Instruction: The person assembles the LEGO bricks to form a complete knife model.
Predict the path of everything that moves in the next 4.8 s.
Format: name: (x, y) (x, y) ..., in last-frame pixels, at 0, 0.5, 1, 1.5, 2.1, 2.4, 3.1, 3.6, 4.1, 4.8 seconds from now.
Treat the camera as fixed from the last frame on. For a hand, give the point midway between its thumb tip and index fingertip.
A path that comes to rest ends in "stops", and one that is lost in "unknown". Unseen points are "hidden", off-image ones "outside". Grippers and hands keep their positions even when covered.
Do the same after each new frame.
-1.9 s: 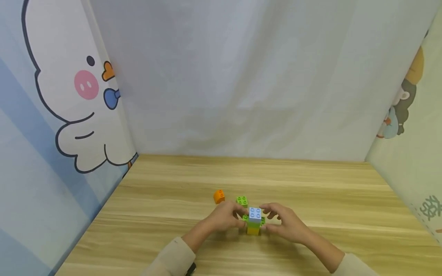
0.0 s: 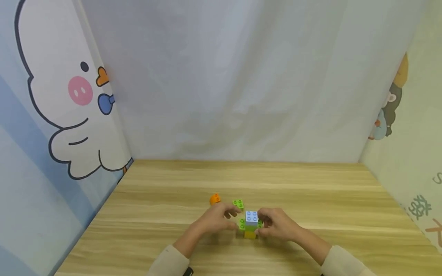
left hand: (236, 215) (232, 210) (233, 203) (233, 201) (231, 201) (232, 201) (232, 201) (228, 200) (226, 200) (228, 203)

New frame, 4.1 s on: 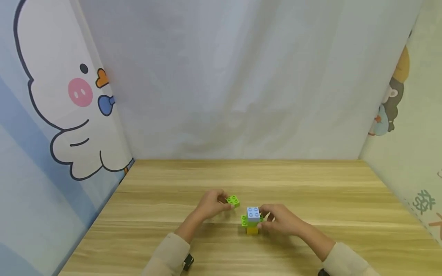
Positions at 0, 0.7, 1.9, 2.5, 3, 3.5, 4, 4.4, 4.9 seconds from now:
lime green square brick: (233, 202) (235, 205) (242, 203) (249, 206) (253, 208) stops
left hand: (228, 199) (230, 202) (236, 201) (244, 201) (248, 204) stops

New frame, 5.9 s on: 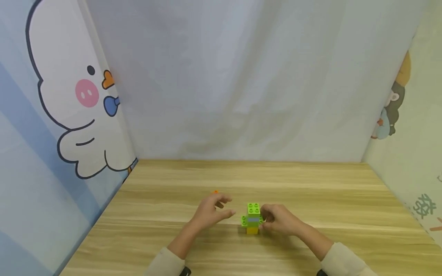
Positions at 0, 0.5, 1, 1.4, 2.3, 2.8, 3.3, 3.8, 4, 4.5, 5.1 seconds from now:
orange sloped brick: (216, 193) (216, 193) (215, 196) (215, 196) (215, 195) (216, 193) (216, 194) (222, 195) (224, 195) (230, 195) (239, 196)
left hand: (231, 201) (219, 196) (214, 193) (214, 191) (214, 194) (214, 191) (214, 191) (221, 193) (222, 193) (228, 192) (235, 193)

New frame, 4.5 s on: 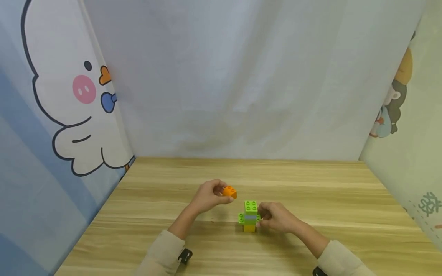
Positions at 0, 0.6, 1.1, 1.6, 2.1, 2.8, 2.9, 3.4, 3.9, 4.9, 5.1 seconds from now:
orange sloped brick: (229, 192) (238, 194) (243, 195) (249, 197) (255, 201) stops
left hand: (228, 190) (235, 192) (240, 193) (245, 193) (252, 196) stops

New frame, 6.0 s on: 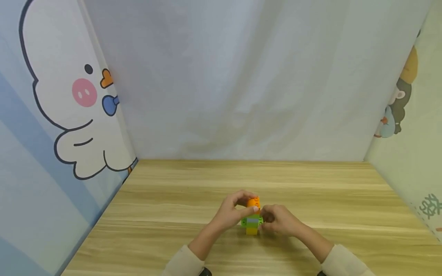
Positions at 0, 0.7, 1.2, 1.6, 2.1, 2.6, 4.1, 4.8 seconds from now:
yellow, green and blue brick stack: (252, 225) (252, 224) (253, 220) (252, 217) (251, 212) stops
lime green square brick: (253, 216) (253, 216) (254, 207) (253, 201) (250, 195) (249, 193) (246, 195) (246, 197)
orange sloped brick: (254, 205) (254, 204) (254, 196) (252, 190) (250, 186) (249, 184) (246, 188) (246, 191)
left hand: (253, 199) (251, 197) (249, 193) (247, 190) (245, 185) (244, 184) (241, 188) (240, 191)
right hand: (254, 218) (253, 217) (254, 212) (252, 207) (251, 199) (249, 201) stops

